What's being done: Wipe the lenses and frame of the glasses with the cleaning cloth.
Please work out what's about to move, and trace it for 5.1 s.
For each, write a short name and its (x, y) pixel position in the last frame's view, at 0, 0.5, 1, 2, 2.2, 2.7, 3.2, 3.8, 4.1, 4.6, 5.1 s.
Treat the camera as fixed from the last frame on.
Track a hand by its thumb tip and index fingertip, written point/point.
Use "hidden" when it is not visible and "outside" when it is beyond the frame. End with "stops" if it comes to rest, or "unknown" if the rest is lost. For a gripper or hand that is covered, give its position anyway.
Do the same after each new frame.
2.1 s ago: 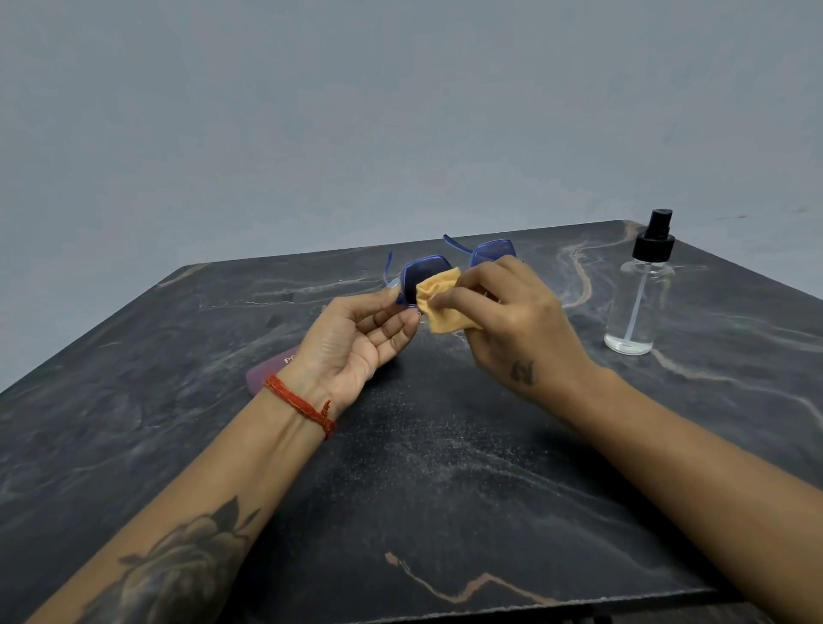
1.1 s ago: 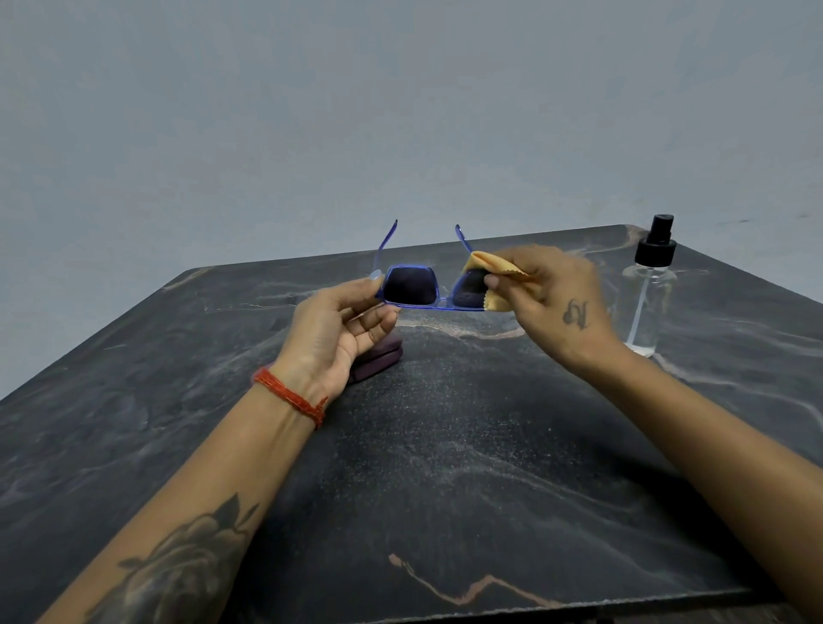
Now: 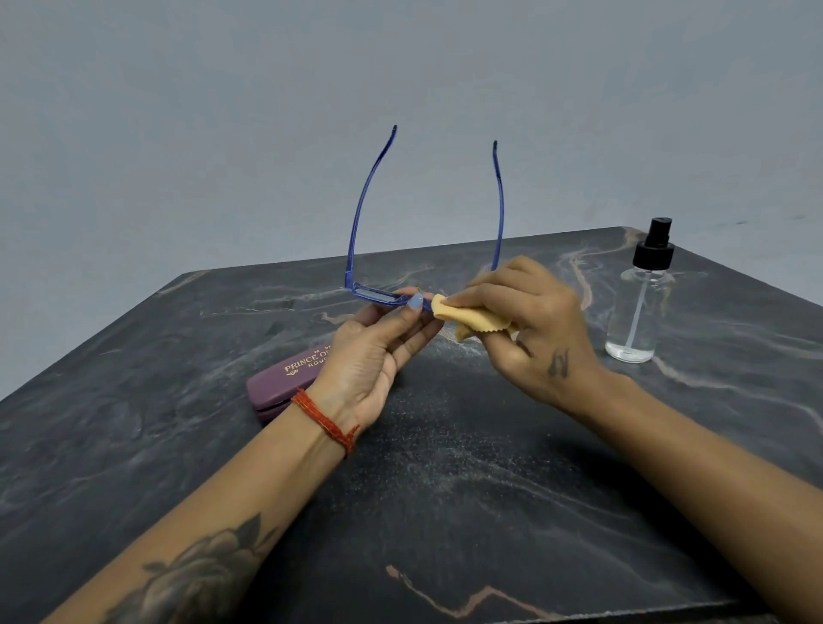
yellow cleaning cloth: (468, 316) (465, 289) (443, 312) (442, 314) (450, 316) (472, 296) (455, 291) (452, 296) (454, 306) (450, 305) (457, 318)
right hand: (468, 314)/(450, 295) (495, 283)/(466, 259) (449, 311)/(452, 312) (442, 315)/(444, 308) (439, 320)/(456, 315) (469, 281)/(463, 253) (450, 312)/(433, 292) (464, 310)/(444, 282) (459, 310)/(443, 296) (473, 321)/(447, 296) (497, 325)/(465, 313)

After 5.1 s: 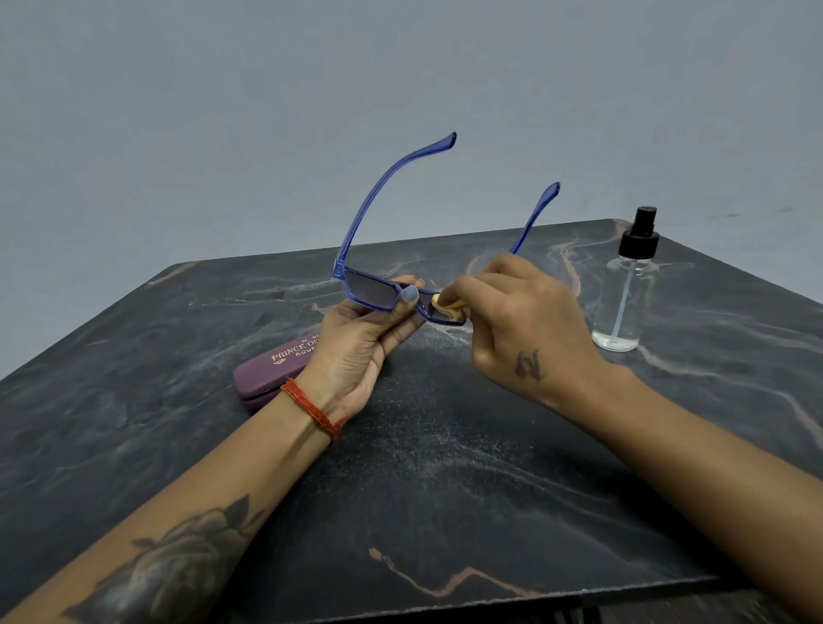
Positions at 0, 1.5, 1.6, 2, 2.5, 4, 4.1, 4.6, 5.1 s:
right hand: (483, 314)/(451, 302) (463, 309)/(440, 297) (474, 310)/(447, 305) (481, 313)/(455, 312) (466, 305)/(445, 296) (429, 312)/(438, 301) (440, 309)/(448, 308) (439, 305)/(432, 297) (464, 312)/(449, 303)

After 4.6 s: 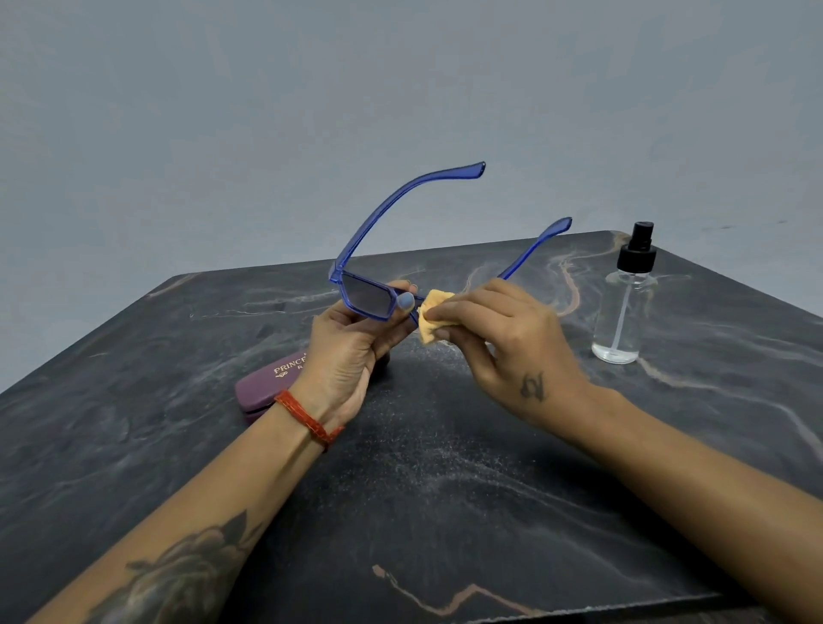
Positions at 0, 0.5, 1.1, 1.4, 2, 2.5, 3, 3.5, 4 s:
yellow cleaning cloth: (435, 315) (442, 311) (445, 323) (437, 313) (436, 317) (457, 317) (443, 319) (452, 308) (471, 286)
left hand: (410, 304)/(410, 290) (419, 313)/(418, 295) (417, 314)/(422, 298) (423, 315)/(424, 298) (419, 315)/(418, 297) (422, 318)/(421, 298) (411, 308)/(411, 293) (400, 296)/(396, 291) (409, 286)/(406, 292)
right hand: (441, 319)/(433, 311) (465, 325)/(450, 316) (459, 334)/(439, 322) (453, 324)/(434, 306) (458, 324)/(431, 313) (471, 346)/(478, 342) (454, 325)/(432, 323) (459, 329)/(448, 312) (479, 286)/(471, 271)

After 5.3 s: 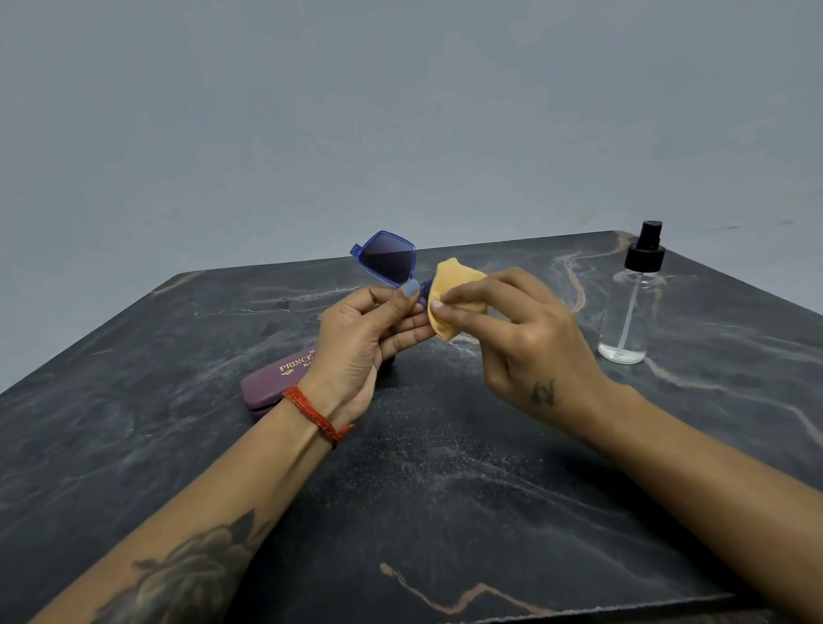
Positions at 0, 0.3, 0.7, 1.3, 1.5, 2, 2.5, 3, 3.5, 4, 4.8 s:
yellow cleaning cloth: (453, 295) (462, 293) (450, 301) (442, 302) (449, 306) (503, 270) (444, 307) (449, 290) (463, 304) (440, 305) (460, 290)
right hand: (487, 310)/(443, 298) (500, 296)/(466, 277) (485, 315)/(439, 302) (475, 311)/(435, 288) (483, 317)/(440, 309) (521, 250)/(515, 229) (463, 309)/(443, 296) (484, 302)/(453, 279) (502, 309)/(461, 299) (472, 303)/(435, 294) (468, 281)/(470, 238)

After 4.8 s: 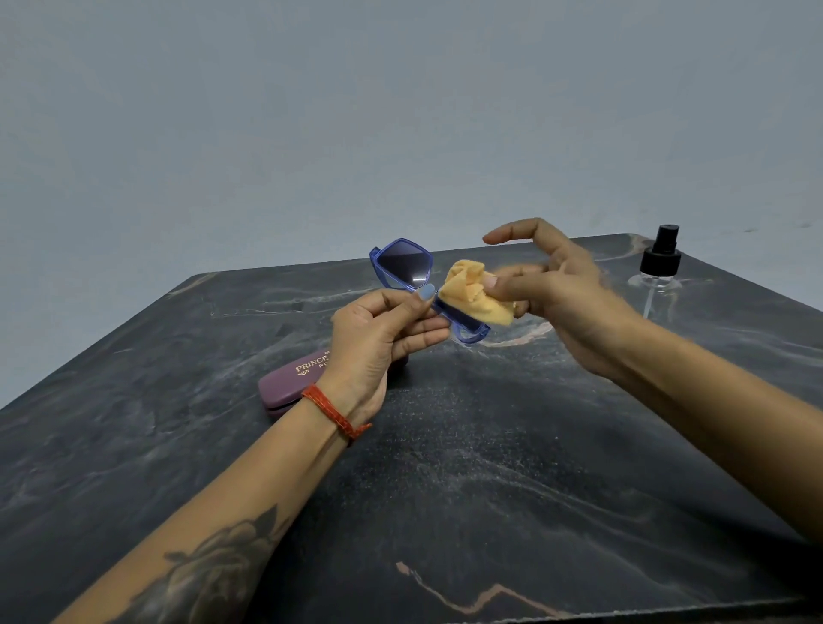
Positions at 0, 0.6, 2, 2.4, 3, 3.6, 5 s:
yellow cleaning cloth: (473, 293) (451, 325) (452, 316) (477, 330) (479, 308) (469, 295) (451, 314)
right hand: (481, 284)/(484, 242) (454, 315)/(452, 307) (480, 302)/(444, 293) (504, 314)/(466, 327) (504, 306)/(482, 293) (492, 285)/(478, 273) (464, 304)/(457, 292)

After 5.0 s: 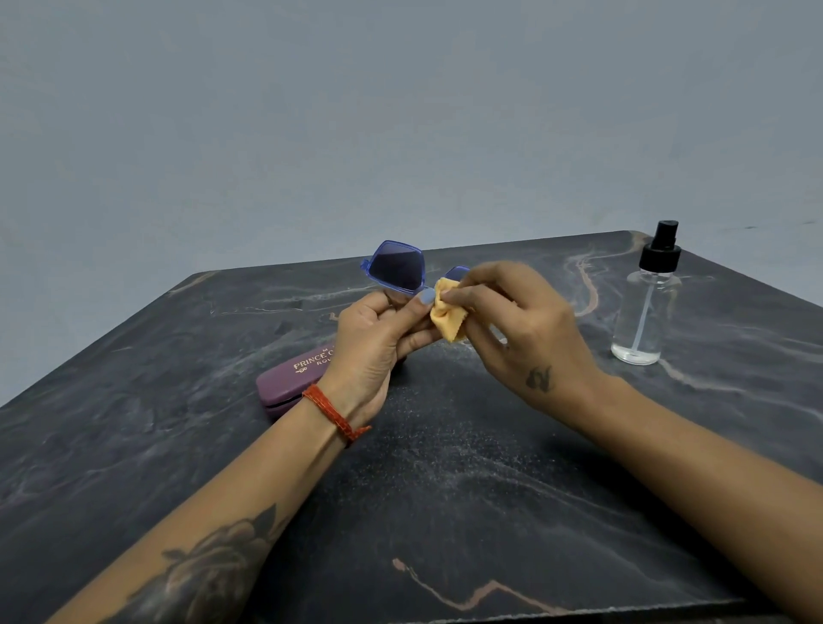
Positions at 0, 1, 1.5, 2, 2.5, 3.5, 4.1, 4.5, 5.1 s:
yellow cleaning cloth: (449, 310) (472, 287) (444, 313) (453, 297) (452, 316) (446, 305) (448, 312) (466, 305) (470, 294)
left hand: (430, 294)/(434, 299) (430, 294)/(429, 297) (429, 292)/(425, 302) (432, 296)/(430, 303) (427, 291)/(428, 303) (426, 291)/(428, 299) (418, 289)/(417, 301) (417, 290)/(418, 302) (424, 293)/(423, 304)
right hand: (462, 300)/(455, 288) (491, 285)/(484, 273) (457, 309)/(453, 303) (475, 288)/(460, 278) (469, 310)/(455, 306) (462, 298)/(449, 284) (462, 305)/(453, 291) (478, 300)/(473, 292) (479, 290)/(475, 283)

